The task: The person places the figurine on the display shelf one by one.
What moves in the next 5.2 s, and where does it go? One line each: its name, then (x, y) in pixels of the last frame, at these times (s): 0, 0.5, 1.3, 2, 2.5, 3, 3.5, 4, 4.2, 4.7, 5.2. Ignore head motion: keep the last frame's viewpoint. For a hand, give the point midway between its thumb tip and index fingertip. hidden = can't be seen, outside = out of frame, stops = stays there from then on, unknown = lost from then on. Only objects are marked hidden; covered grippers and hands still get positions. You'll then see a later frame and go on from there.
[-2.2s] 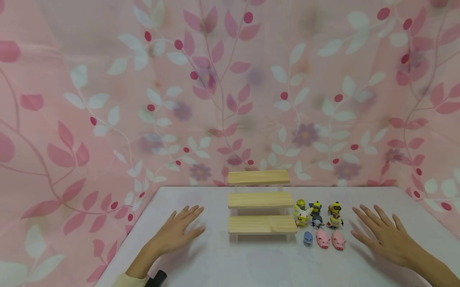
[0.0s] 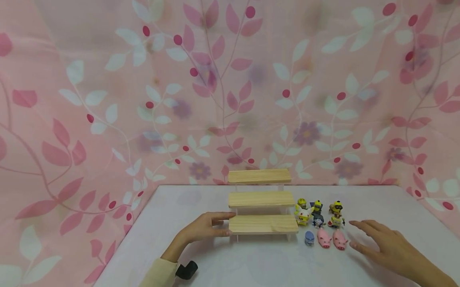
pink pig figurine: (340, 239) (340, 239) (339, 239) (344, 236) (339, 232) (321, 224) (297, 220) (274, 218) (268, 217) (256, 216) (246, 217)
right hand: (349, 237) (345, 247) (340, 246) (343, 244) (337, 237) (320, 231) (296, 225) (272, 222) (266, 221) (253, 221) (244, 222)

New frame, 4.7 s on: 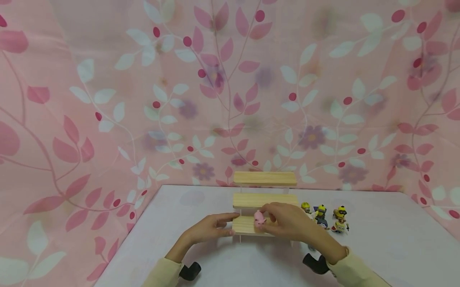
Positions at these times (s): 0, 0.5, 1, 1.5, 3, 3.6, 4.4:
pink pig figurine: (259, 218) (250, 219) (246, 222) stops
right hand: (257, 223) (248, 224) (244, 226) (252, 224) (315, 239) (321, 242) (327, 247)

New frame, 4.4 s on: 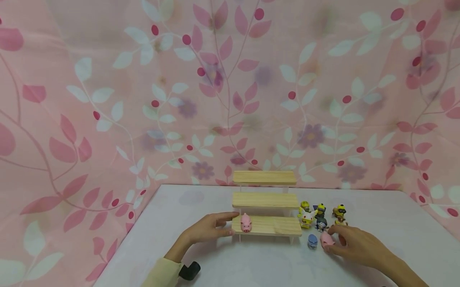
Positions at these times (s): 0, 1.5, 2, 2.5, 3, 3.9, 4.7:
pink pig figurine: (327, 240) (329, 237) (320, 234) (308, 230) (293, 226) (273, 224) (268, 223)
right hand: (326, 246) (327, 244) (317, 240) (307, 236) (292, 232) (270, 227) (266, 227)

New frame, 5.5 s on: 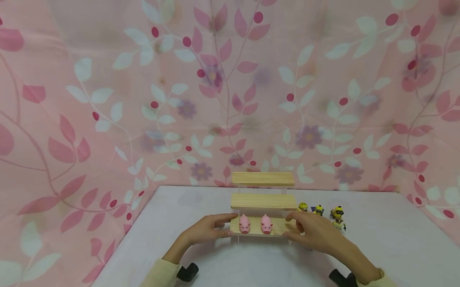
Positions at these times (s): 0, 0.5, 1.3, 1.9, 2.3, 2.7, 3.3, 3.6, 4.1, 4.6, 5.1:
small blue figurine: (310, 240) (310, 240) (310, 240) (311, 240) (313, 241) (314, 238) (313, 232) (307, 227) (298, 223) (289, 221) (287, 221)
right hand: (284, 231) (298, 237) (306, 242) (309, 247) (312, 248) (312, 244) (309, 237) (305, 233) (297, 228) (288, 227) (285, 226)

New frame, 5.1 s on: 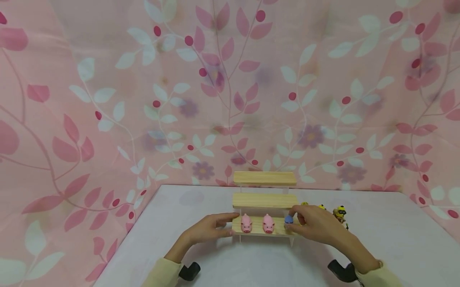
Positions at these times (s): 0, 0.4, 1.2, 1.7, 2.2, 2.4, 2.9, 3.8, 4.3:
white and yellow figurine: (307, 219) (307, 219) (307, 219) (307, 219) (307, 219) (307, 219) (308, 219) (314, 215) (301, 203)
right hand: (287, 226) (293, 225) (305, 221) (306, 220) (306, 222) (306, 222) (306, 223) (313, 217) (301, 208)

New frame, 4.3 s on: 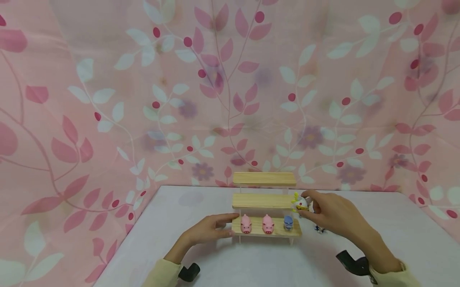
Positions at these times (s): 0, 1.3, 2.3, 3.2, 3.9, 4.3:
white and yellow figurine: (300, 204) (255, 190) (243, 192) stops
right hand: (301, 209) (254, 195) (240, 196) (246, 194) (262, 201) (271, 206)

